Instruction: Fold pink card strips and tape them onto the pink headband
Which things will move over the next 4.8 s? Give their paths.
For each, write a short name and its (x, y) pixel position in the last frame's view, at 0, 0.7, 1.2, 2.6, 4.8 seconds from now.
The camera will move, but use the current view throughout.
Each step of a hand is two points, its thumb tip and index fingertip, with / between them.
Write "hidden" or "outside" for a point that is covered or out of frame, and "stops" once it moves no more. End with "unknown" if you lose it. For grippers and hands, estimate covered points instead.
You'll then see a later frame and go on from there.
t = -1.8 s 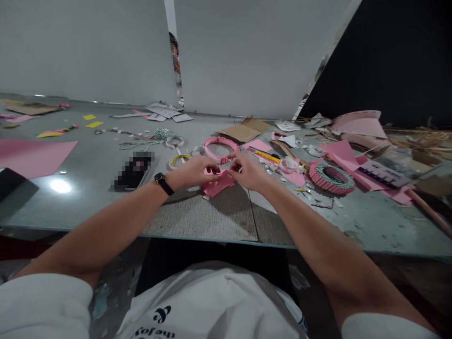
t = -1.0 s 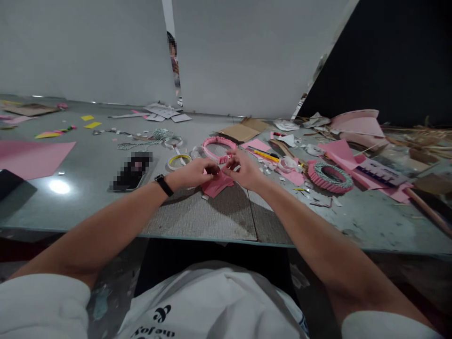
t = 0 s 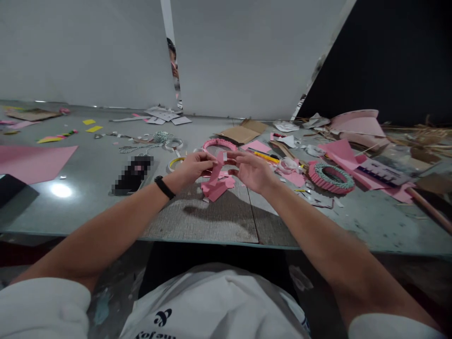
left hand: (219, 165)/(215, 165) (225, 164)/(219, 166) (224, 159)/(221, 163) (221, 178)/(218, 179) unknown
right hand: (234, 159)/(225, 157) (233, 160)/(219, 159) (232, 163)/(223, 155) (219, 173)/(217, 160) (232, 166)/(233, 171)

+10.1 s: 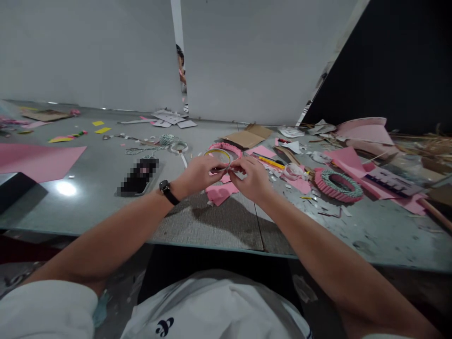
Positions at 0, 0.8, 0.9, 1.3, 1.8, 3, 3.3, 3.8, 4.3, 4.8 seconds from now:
white tape roll with yellow core: (218, 159) (220, 163) (218, 163) (196, 157) (195, 157) (186, 164) stops
pink card strip: hidden hidden hidden (224, 192) (228, 190) (235, 189) (231, 188) (225, 174) stops
left hand: (223, 171)/(225, 173) (220, 176)/(211, 175) (219, 174)/(210, 173) (200, 159)/(195, 164) (202, 159)/(196, 161) (229, 183)/(230, 182) (230, 181)/(229, 182) (226, 173)/(223, 174) (230, 172)/(226, 170) (231, 172)/(227, 170)
right hand: (230, 172)/(228, 171) (233, 173)/(230, 175) (237, 170)/(234, 173) (231, 183)/(228, 174) (239, 178)/(230, 167) (231, 170)/(235, 151) (232, 169)/(239, 149) (242, 160)/(236, 155) (241, 163)/(227, 159) (237, 168)/(227, 161)

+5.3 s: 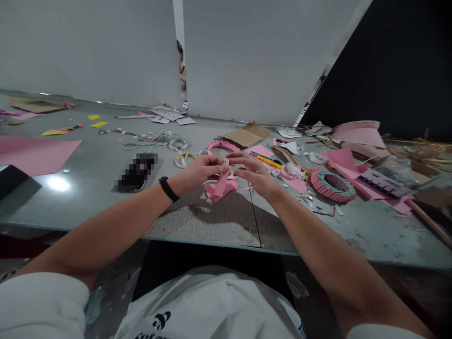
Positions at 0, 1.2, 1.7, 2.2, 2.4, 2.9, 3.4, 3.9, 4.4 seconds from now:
white tape roll with yellow core: (186, 160) (186, 160) (186, 160) (186, 160) (190, 160) (197, 141) (230, 154) (225, 153) (217, 156)
left hand: (234, 169)/(223, 173) (225, 178)/(221, 181) (218, 170)/(219, 169) (193, 160)/(191, 163) (187, 169)/(184, 169) (199, 148)/(196, 150) (229, 175)/(227, 171) (221, 165)/(222, 165) (222, 161)/(220, 164)
right hand: (232, 171)/(227, 164) (227, 172)/(225, 162) (228, 170)/(232, 164) (235, 169)/(236, 173) (236, 168)/(237, 174) (235, 167)/(236, 172) (231, 160)/(232, 146) (239, 156)/(240, 156) (234, 162)/(233, 154)

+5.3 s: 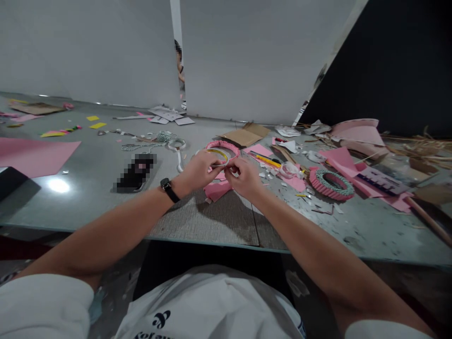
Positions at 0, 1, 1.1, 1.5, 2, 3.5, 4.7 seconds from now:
white tape roll with yellow core: (218, 157) (187, 154) (186, 154) (188, 156) (181, 161) stops
pink card strip: hidden (223, 189) (224, 188) (227, 187) (231, 183) (222, 174) (219, 175)
left hand: (222, 167)/(218, 173) (192, 157)/(188, 162) (191, 160)/(187, 164) (191, 167)/(189, 159) (195, 157)/(194, 147) (222, 166)/(221, 166) (226, 162)/(220, 167)
right hand: (226, 171)/(224, 172) (230, 184)/(226, 167) (231, 184)/(227, 165) (234, 180)/(231, 163) (239, 175)/(234, 155) (232, 167)/(225, 158) (227, 175)/(219, 160)

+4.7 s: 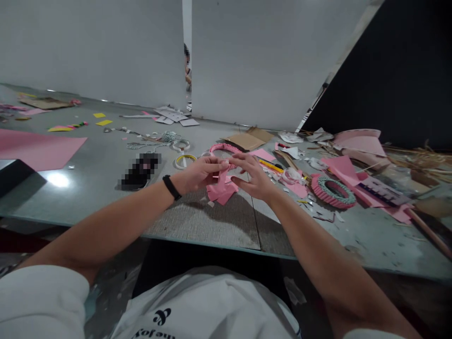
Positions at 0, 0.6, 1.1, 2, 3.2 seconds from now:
white tape roll with yellow core: (185, 162) (185, 162) (185, 162) (193, 162) (229, 157)
left hand: (231, 164)/(225, 169) (229, 182)/(228, 180) (229, 177)/(229, 174) (188, 167)/(187, 170) (227, 177)/(230, 172)
right hand: (231, 177)/(223, 162) (226, 176)/(225, 166) (230, 172)/(227, 165) (241, 168)/(240, 172) (229, 170)/(234, 156)

